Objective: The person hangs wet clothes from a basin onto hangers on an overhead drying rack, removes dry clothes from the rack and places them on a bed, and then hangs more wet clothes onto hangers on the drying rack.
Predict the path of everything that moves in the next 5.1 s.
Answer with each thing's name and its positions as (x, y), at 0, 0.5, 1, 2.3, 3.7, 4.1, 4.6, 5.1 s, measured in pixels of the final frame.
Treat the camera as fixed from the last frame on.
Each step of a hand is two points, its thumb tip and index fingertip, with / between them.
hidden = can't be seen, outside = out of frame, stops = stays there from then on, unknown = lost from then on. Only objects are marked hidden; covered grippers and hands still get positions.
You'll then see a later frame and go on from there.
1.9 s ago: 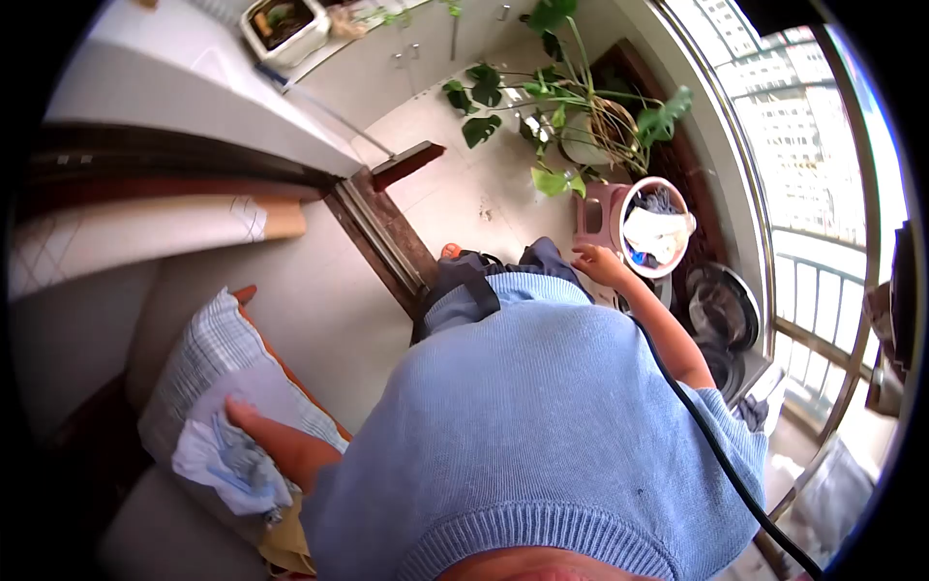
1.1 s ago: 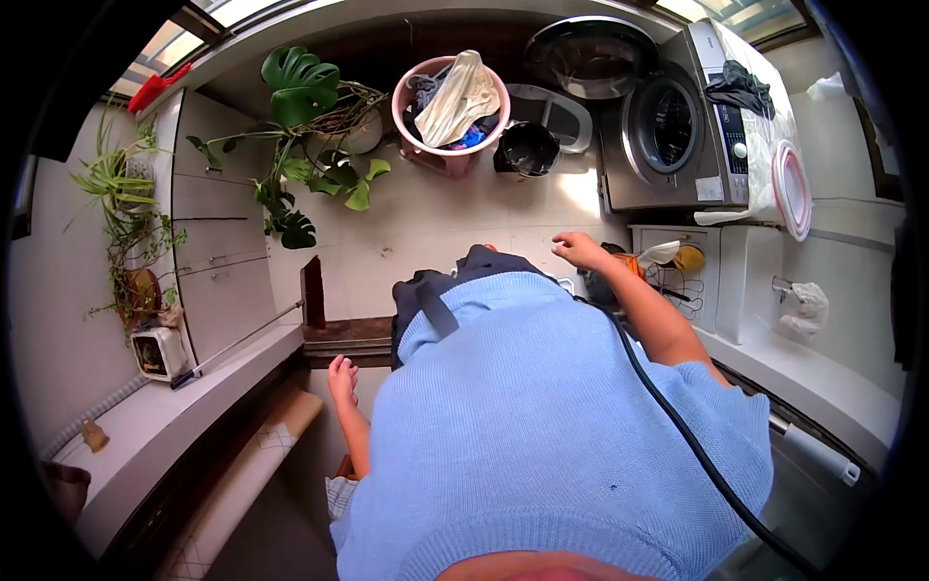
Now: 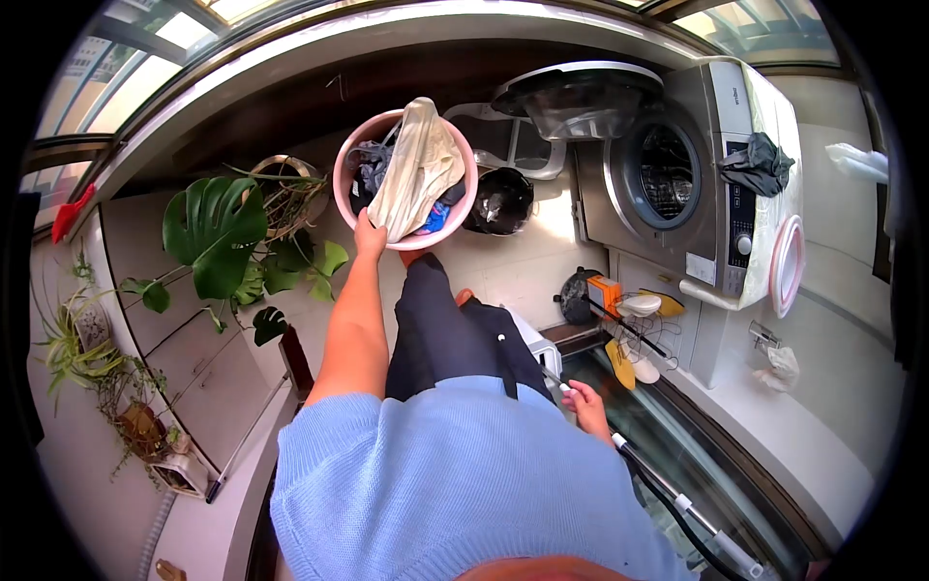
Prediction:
cream underwear: (415, 167) (421, 170) (539, 223) hidden hidden (868, 449) hidden hidden
black plastic hanger: (389, 134) (447, 160) (556, 224) hidden hidden hidden hidden hidden
left hand: (381, 226)/(363, 207) (391, 217)/(386, 209) (430, 276)/(442, 263) (532, 351)/(537, 337) unknown
right hand: (571, 391)/(568, 384) (570, 392)/(570, 384) (650, 310)/(688, 272) unknown

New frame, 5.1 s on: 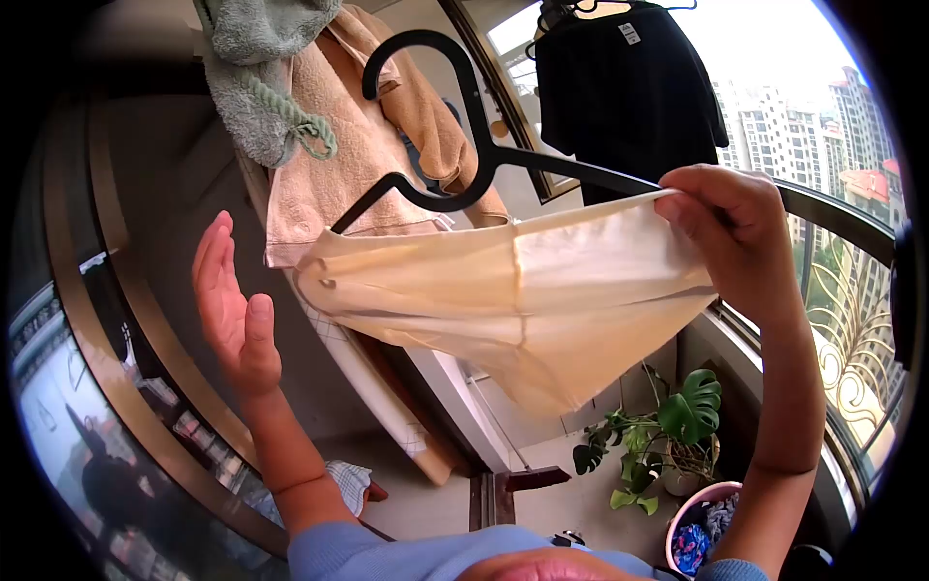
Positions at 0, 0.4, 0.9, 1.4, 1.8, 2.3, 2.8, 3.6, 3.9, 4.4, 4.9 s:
cream underwear: (515, 298) (224, 119) (171, 127) (155, 163) (163, 150) (311, 121) (311, 121) hidden hidden hidden hidden
black plastic hanger: (486, 157) hidden hidden (142, 17) (168, 19) hidden hidden hidden hidden hidden hidden
left hand: (259, 295)/(221, 227) (154, 314)/(75, 211) (89, 238)/(100, 162) (128, 312)/(125, 245) (110, 272)/(106, 232) (340, 370)/(333, 323) (572, 415)/(584, 398) (672, 485)/(686, 470) (684, 491)/(698, 478) (709, 519)/(723, 508) (732, 537)/(751, 518)
right hand: (665, 197)/(665, 199) outside outside (196, 23)/(218, 30) (243, 46)/(259, 49) (443, 17)/outside unknown

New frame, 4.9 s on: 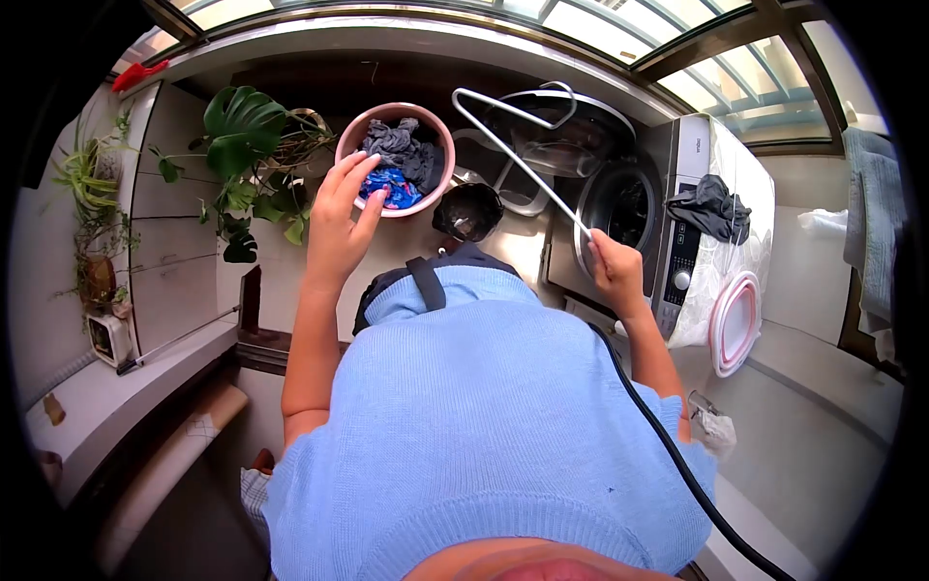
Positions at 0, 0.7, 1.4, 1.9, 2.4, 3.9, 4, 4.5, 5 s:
white hanger: (530, 153) (437, 218) (497, 216) (485, 207) (486, 256) (499, 258) (504, 235) (502, 180) (514, 194)
dark gray underwear: (357, 168) (357, 168) (357, 168) (357, 168) (357, 168) (360, 155) (355, 145) (376, 164) (445, 173)
left hand: (378, 191)/(374, 156) (392, 206)/(391, 199) (476, 218)/(475, 197) (446, 172)/(449, 152) (378, 170)/(379, 158) (366, 163)/(364, 162) (351, 140)/(355, 147) (356, 119)/(382, 121) (426, 171)/(455, 137)
right hand: (592, 244)/(591, 232) (527, 249)/(518, 240) (484, 223)/(472, 201) (485, 193)/(479, 195) (484, 241)/(491, 248) (496, 250)/(495, 246) (502, 228)/(498, 223) (464, 174)/(448, 170) (463, 174)/(437, 170)

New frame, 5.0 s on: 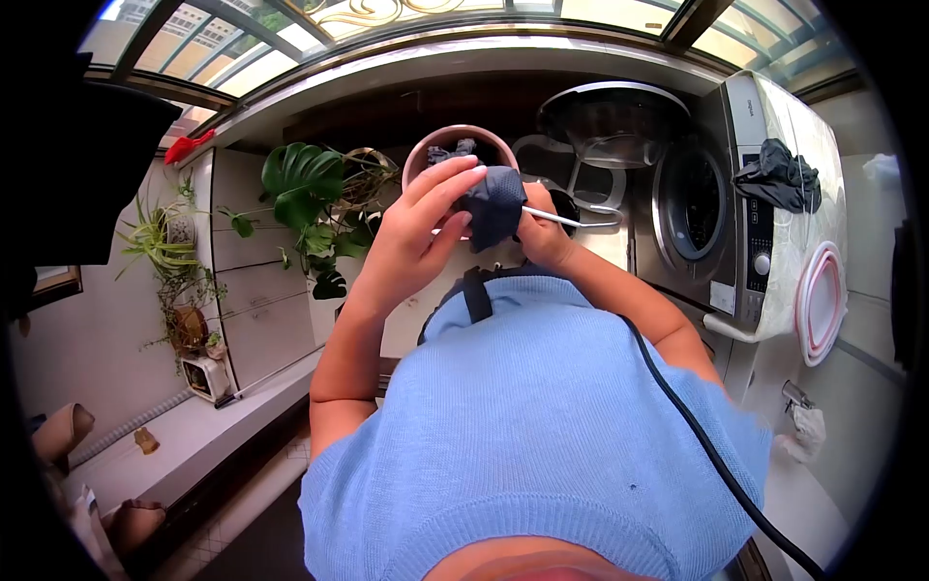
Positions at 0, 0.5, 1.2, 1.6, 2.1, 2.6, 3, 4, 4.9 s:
white hanger: (559, 218) (519, 188) (499, 227) (448, 234) (419, 221) (403, 177) (447, 77) hidden hidden
dark gray underwear: (491, 206) (457, 217) (418, 254) (414, 281) (463, 228) (486, 223) (535, 176) hidden hidden
left hand: (463, 215)/(481, 177) (410, 197)/(421, 182) (380, 254)/(382, 244) (341, 277)/(342, 268) (350, 271)/(350, 262) (364, 228)/(371, 216) (366, 133)/(381, 120) (443, 146)/(456, 135) (427, 193)/(437, 185)
right hand: (503, 208)/(479, 207) (555, 245)/(535, 195) (468, 290)/(447, 252) (499, 293)/(490, 285) (586, 203)/(571, 191) (605, 188)/(601, 124) (677, 178)/(675, 166) unknown

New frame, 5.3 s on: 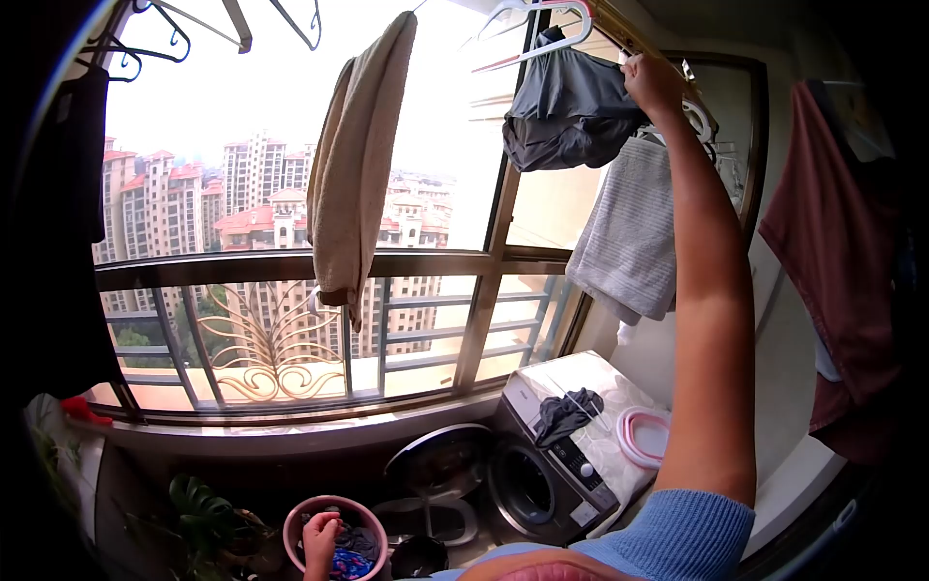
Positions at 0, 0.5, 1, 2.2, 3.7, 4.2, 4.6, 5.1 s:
mottled gray garment: (353, 535) (353, 535) (353, 535) (353, 535) (313, 504) (301, 487) (311, 448) (279, 463)
left hand: (334, 520)/(338, 515) (334, 517)/(338, 512) (340, 508)/(345, 504) (348, 563)/(348, 559) (327, 527)/(323, 524) (282, 484)/(278, 475) (268, 414)/(277, 403) (214, 442)/(207, 435)
right hand: (624, 65)/(629, 70) (616, 64)/(624, 69) (615, 68)/(621, 71) (513, 367)/(507, 354) outside (421, 537)/(417, 532) (367, 524)/(361, 488) (345, 487)/(340, 481)

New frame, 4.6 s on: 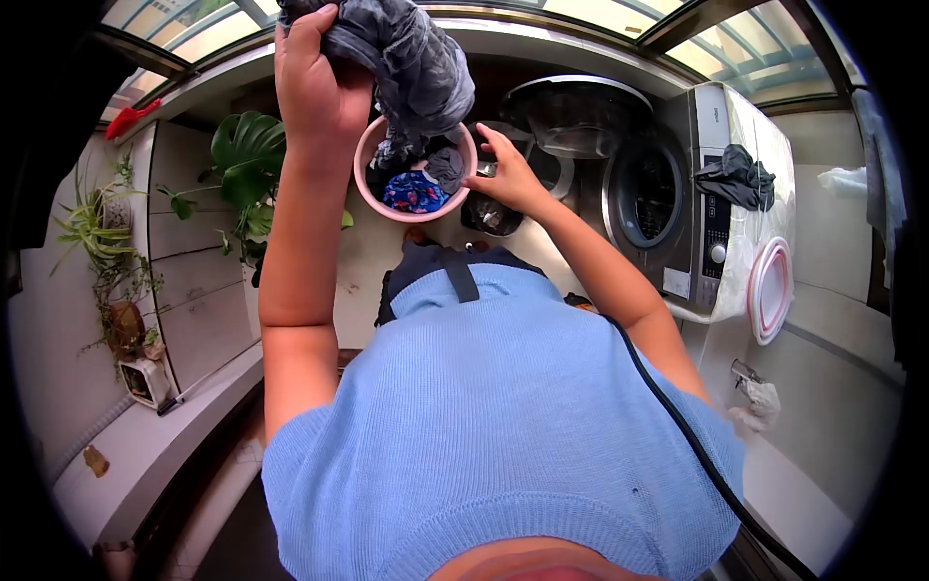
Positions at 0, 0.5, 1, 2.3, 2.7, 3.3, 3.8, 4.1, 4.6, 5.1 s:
mottled gray garment: (406, 65) (335, 88) (395, 101) (459, 111) (399, 127) (422, 122) (437, 136) (424, 124) (371, 125) (370, 124)
left hand: (317, 3)/outside (228, 83)/(219, 75) (404, 195)/(365, 140) (422, 186)/(400, 136) (365, 135)/(404, 125) (395, 160)/(404, 117) (399, 147)/(413, 122) (372, 146)/(389, 130) (348, 157)/(359, 131) (344, 164)/(352, 135)
right hand: (467, 184)/(477, 126) (453, 120)/(449, 108) (418, 79)/(411, 54) (499, 99)/(495, 76) (453, 175)/(454, 115) (510, 133)/(475, 107) (518, 146)/(498, 128) (511, 182)/(494, 130) (447, 125)/(441, 122) (483, 132)/(477, 145)

